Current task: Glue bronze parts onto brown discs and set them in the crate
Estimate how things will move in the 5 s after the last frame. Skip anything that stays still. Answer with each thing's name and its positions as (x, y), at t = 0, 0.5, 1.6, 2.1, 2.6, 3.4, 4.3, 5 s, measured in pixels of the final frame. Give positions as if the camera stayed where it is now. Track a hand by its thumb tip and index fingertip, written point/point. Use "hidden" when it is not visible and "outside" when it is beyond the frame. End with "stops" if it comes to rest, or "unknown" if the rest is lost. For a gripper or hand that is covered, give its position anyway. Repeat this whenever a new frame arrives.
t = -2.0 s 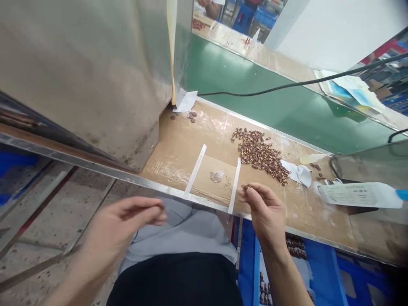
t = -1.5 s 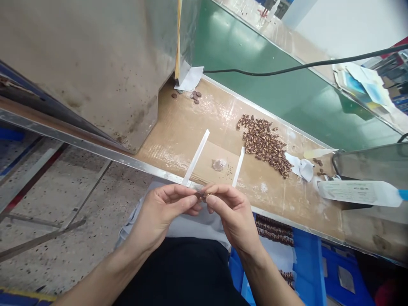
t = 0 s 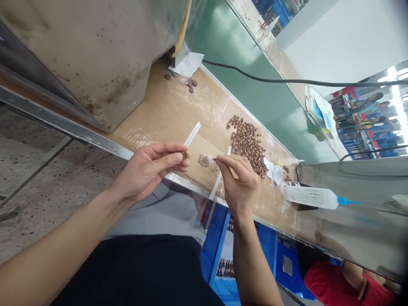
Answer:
small bronze part: (214, 159) (209, 160) (211, 159) (210, 158) (229, 164) (209, 170) (209, 174) (213, 175)
brown disc: (184, 156) (183, 156) (184, 160) (183, 160) (196, 167) (200, 172) (202, 173) (208, 175)
left hand: (185, 156)/(187, 150) (185, 157)/(188, 152) (186, 160)/(188, 154) (186, 161)/(188, 154) (196, 167)/(199, 162) (202, 171)/(197, 168) (204, 174)/(201, 171) (211, 174)/(205, 173)
right hand: (222, 161)/(216, 160) (217, 160)/(210, 159) (218, 162)/(211, 162) (218, 161)/(211, 159) (235, 166)/(234, 162) (214, 172)/(214, 169) (214, 178)/(216, 175) (217, 182)/(221, 178)

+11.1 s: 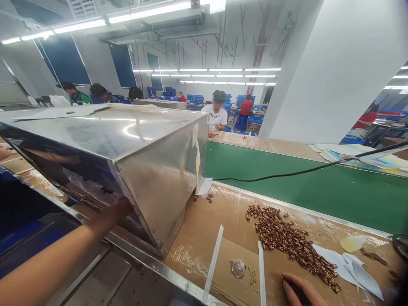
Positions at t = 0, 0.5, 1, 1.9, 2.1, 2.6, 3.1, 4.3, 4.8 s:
small bronze part: hidden hidden (277, 285) (222, 291) (255, 290) (269, 273) (240, 262) (241, 264) (249, 257)
brown disc: hidden hidden hidden (221, 294) (217, 292) (215, 285) (213, 274) (214, 276) (220, 278)

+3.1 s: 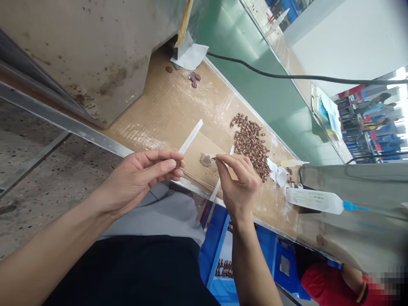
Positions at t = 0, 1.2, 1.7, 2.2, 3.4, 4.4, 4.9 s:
small bronze part: (214, 158) (214, 160) (228, 156) (234, 165) (220, 174) (212, 177) (213, 176)
brown disc: (177, 162) (177, 164) (187, 167) (208, 174) (204, 176) stops
left hand: (179, 161)/(180, 158) (179, 165)/(182, 160) (190, 167)/(190, 162) (212, 174)/(212, 169) (205, 176)/(203, 173) (204, 177)/(200, 172) (205, 177)/(200, 174)
right hand: (223, 160)/(215, 160) (222, 162)/(215, 163) (231, 160)/(233, 156) (240, 165)/(239, 162) (222, 179)/(229, 174) (216, 181)/(220, 177) (214, 183)/(219, 179)

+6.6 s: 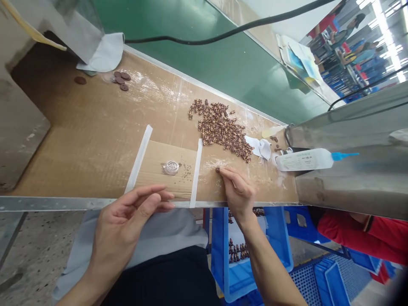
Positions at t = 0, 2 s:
left hand: (158, 194)/(161, 188) (224, 250)/(223, 244)
right hand: (225, 174)/(219, 171) (237, 217)/(238, 218)

